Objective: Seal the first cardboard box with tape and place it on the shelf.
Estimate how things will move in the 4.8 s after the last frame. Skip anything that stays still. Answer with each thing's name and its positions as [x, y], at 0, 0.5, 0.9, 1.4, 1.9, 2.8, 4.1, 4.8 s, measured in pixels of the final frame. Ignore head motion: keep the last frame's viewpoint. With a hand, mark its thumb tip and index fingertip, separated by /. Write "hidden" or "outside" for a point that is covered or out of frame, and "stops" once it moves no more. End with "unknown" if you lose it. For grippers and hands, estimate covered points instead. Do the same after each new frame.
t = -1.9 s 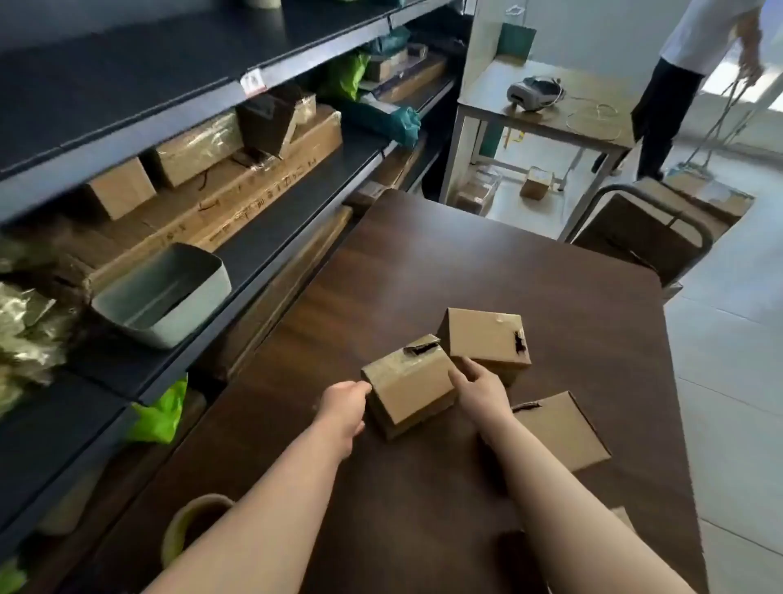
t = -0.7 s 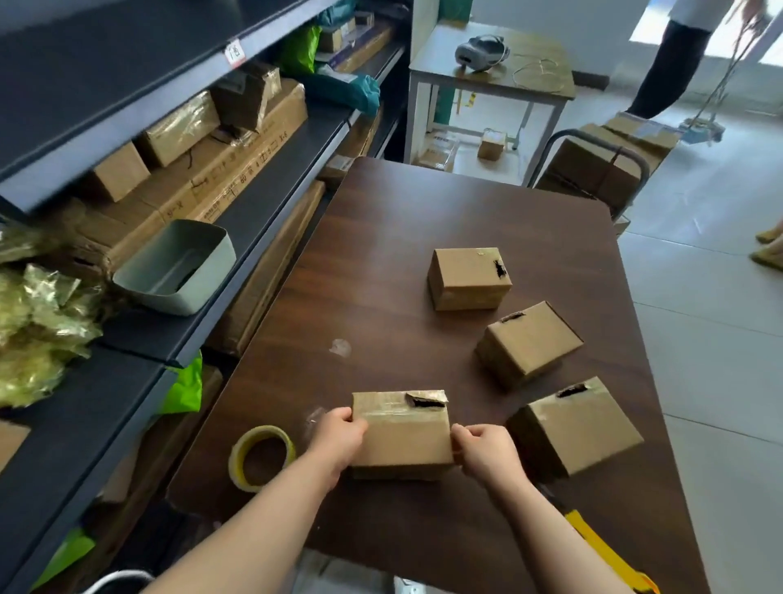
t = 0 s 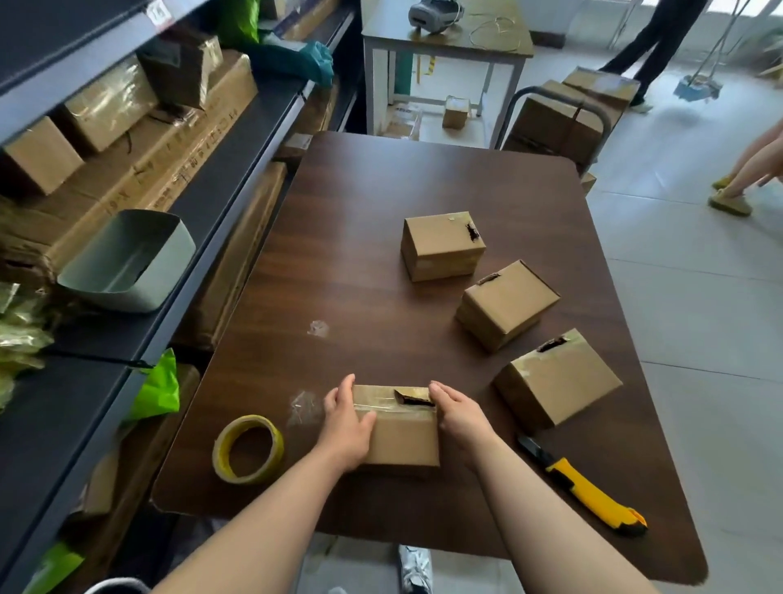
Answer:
yellow roll of packing tape: [248, 449] [248, 449] [248, 449] [248, 449] [248, 449] [268, 408] [324, 398] [350, 430]
left hand: [372, 408]/[351, 371] [377, 407]/[357, 377] [401, 389]/[361, 379] [397, 390]/[361, 379] [379, 395]/[340, 360] [260, 435]/[260, 419] [278, 368]/[282, 348] [292, 373]/[291, 369]
right hand: [427, 388]/[426, 386] [425, 393]/[425, 383] [422, 399]/[424, 380] [424, 399]/[424, 380] [439, 401]/[439, 383] [341, 387]/[336, 375] [325, 418]/[331, 365] [360, 399]/[344, 401]

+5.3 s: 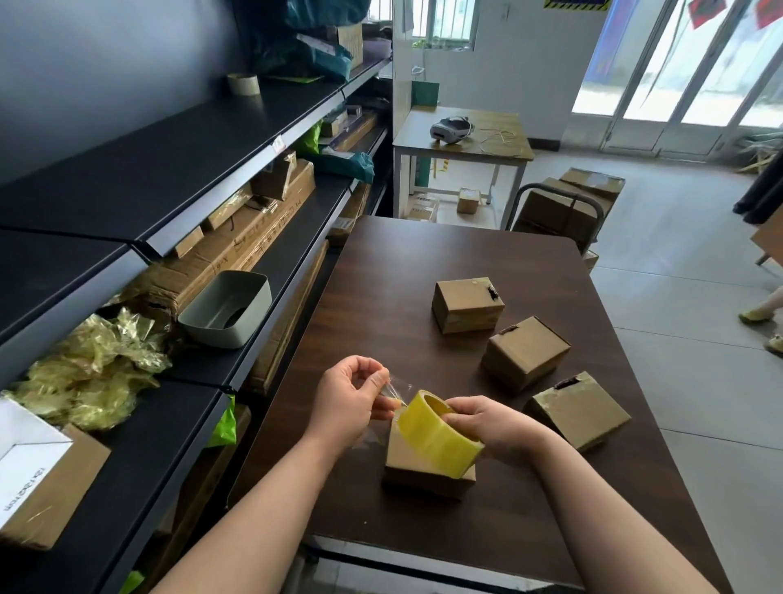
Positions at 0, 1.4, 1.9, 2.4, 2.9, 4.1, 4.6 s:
small taped cardboard box with shipping label: [428, 461] [428, 461] [428, 461] [428, 461] [428, 461] [433, 429] [436, 410]
yellow roll of packing tape: [438, 435] [509, 416] [510, 427] [513, 427] [511, 429] [509, 454] [515, 478]
left hand: [384, 372]/[382, 373] [422, 402]/[414, 398] [424, 408]/[421, 401] [424, 408]/[421, 403] [425, 410]/[420, 403] [462, 434]/[435, 409] [451, 422]/[438, 389]
right hand: [437, 417]/[423, 419] [499, 405]/[521, 416] [495, 417]/[517, 426] [498, 418]/[523, 427] [495, 418]/[518, 427] [502, 444]/[521, 468] [509, 468]/[524, 492]

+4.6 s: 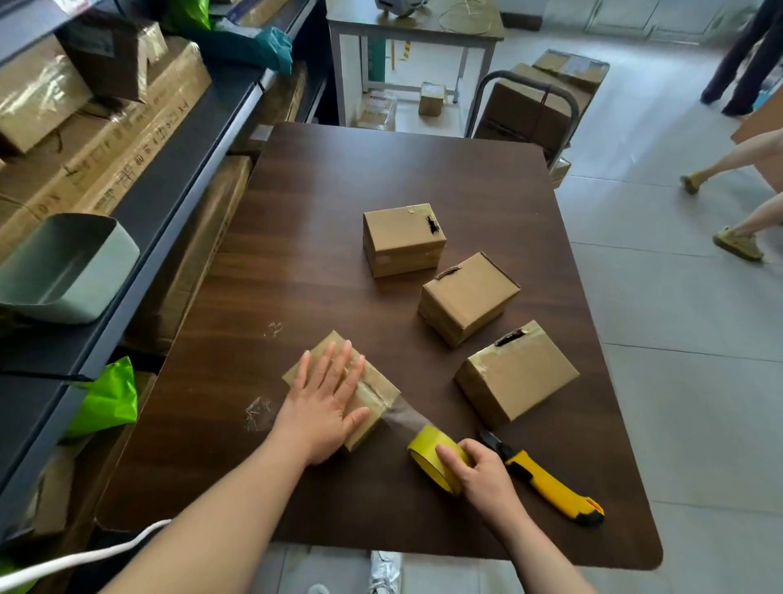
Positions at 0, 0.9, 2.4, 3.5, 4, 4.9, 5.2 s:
small taped cardboard box with shipping label: [343, 391] [360, 382] [360, 382] [361, 369] [360, 370] [363, 388] [369, 380]
yellow roll of packing tape: [439, 459] [423, 473] [382, 470] [320, 453] [297, 424] [289, 427] [278, 433]
yellow and black utility knife: [543, 481] [543, 481] [489, 449] hidden hidden hidden [485, 456]
left hand: [366, 401]/[354, 356] [406, 451]/[388, 432] [389, 424]/[378, 425] [328, 413]/[320, 420] [292, 416]/[295, 405] [320, 414]/[312, 395] [353, 376]/[338, 338]
right hand: [435, 446]/[450, 470] [441, 457]/[445, 462] [465, 435]/[445, 416] [412, 399]/[381, 373] [381, 405]/[382, 373] [378, 402]/[390, 340] [360, 390]/[364, 350]

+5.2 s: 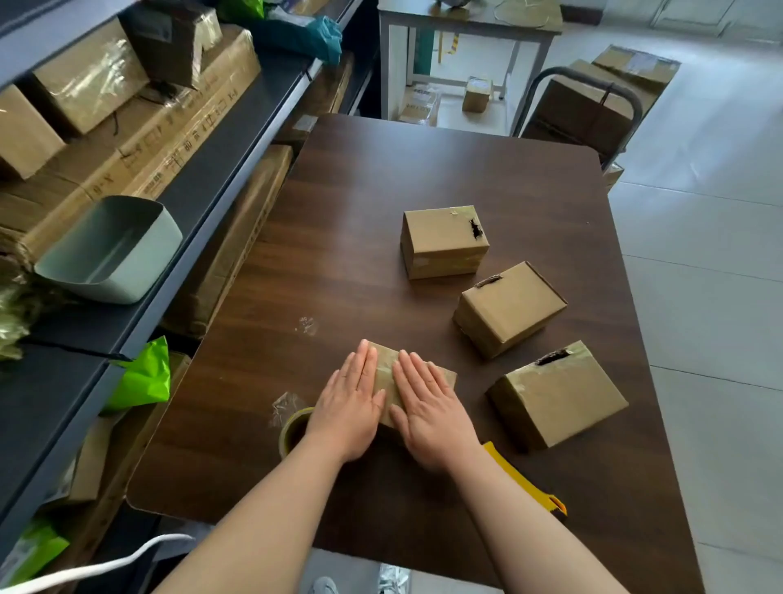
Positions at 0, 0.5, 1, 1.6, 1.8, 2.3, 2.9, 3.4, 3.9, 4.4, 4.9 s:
small taped cardboard box with shipping label: [399, 387] [405, 393] [396, 401] [394, 408] [388, 410] [380, 423] stops
yellow roll of packing tape: [303, 435] [303, 435] [314, 441] [305, 445] [289, 417] [325, 423] [353, 420] [353, 429] [387, 421] [450, 411] [433, 455]
left hand: [383, 382]/[370, 341] [385, 387]/[357, 342] [336, 419]/[338, 388] [290, 464]/[294, 448] [279, 439]/[283, 415] [287, 386]/[287, 392] [332, 411]/[322, 419] [327, 383]/[324, 396] [377, 389]/[366, 375] [355, 317]/[353, 324] [364, 351]/[361, 359]
right hand: [391, 400]/[396, 356] [424, 398]/[460, 362] [422, 412]/[459, 378] [403, 440]/[452, 417] [388, 429]/[432, 396] [319, 445]/[314, 422] [337, 448]/[340, 415] [351, 428]/[362, 402] [380, 405]/[376, 395] [438, 384]/[463, 418] [427, 411]/[436, 448]

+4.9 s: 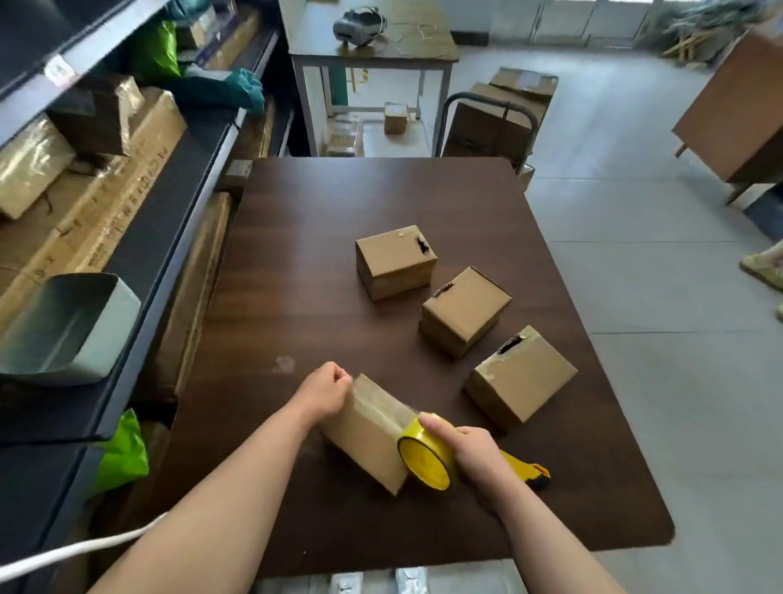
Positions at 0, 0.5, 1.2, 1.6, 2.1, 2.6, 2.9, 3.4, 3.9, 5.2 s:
small taped cardboard box with shipping label: [371, 432] [371, 432] [371, 432] [371, 432] [371, 432] [373, 445] [373, 443] [381, 450] [383, 450] [368, 408]
yellow roll of packing tape: [429, 453] [425, 442] [437, 440] [435, 438] [432, 436] [430, 437] [428, 445] [450, 476] [447, 478] [442, 412]
left hand: [347, 376]/[345, 384] [335, 382]/[333, 390] [330, 385]/[328, 392] [326, 385]/[327, 393] [326, 390]/[326, 398] [324, 398]/[330, 385] [336, 421]/[330, 382] [342, 425]/[340, 383] [341, 419]/[343, 377] [372, 409]/[361, 358]
right hand: [416, 416]/[430, 447] [414, 420]/[450, 451] [412, 414]/[441, 426] [410, 412]/[438, 425] [408, 409]/[434, 420] [402, 409]/[430, 422] [411, 412]/[435, 440] [444, 439]/[460, 474] [440, 446]/[450, 472] [422, 374]/[446, 402]

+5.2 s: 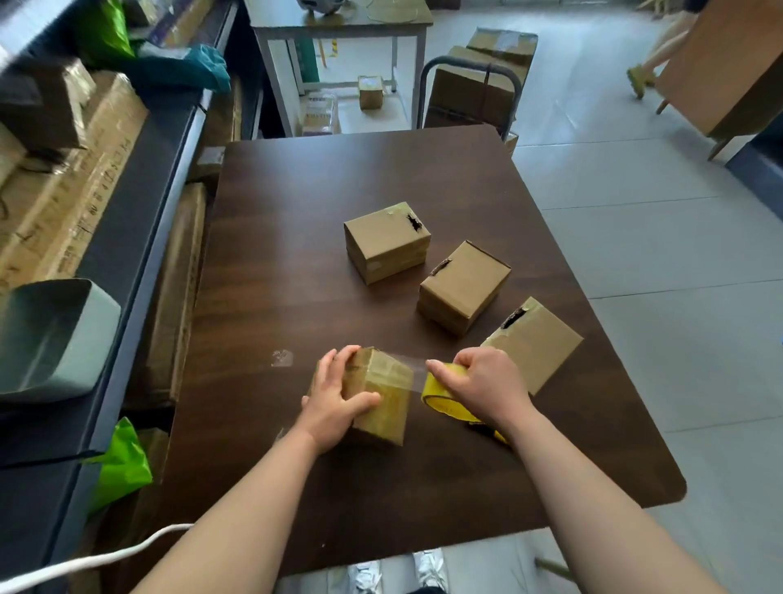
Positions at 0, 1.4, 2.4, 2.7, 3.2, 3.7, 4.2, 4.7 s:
small taped cardboard box with shipping label: [374, 396] [337, 373] [347, 388] [343, 389] [338, 382] [333, 358] [326, 351] [298, 336]
yellow roll of packing tape: [451, 393] [398, 373] [416, 395] [409, 394] [409, 401] [417, 371] [394, 369] [360, 363]
left hand: [380, 397]/[363, 346] [345, 379]/[294, 323] [327, 395]/[313, 375] [323, 396]/[307, 377] [381, 418]/[316, 356] [332, 368]/[311, 328] [319, 362]/[306, 327] [331, 371]/[276, 317]
right hand: [428, 357]/[455, 383] [384, 343]/[420, 374] [399, 366]/[423, 385] [395, 366]/[418, 386] [395, 372]/[418, 399] [394, 346]/[419, 363] [374, 346]/[397, 363] [344, 332]/[368, 358]

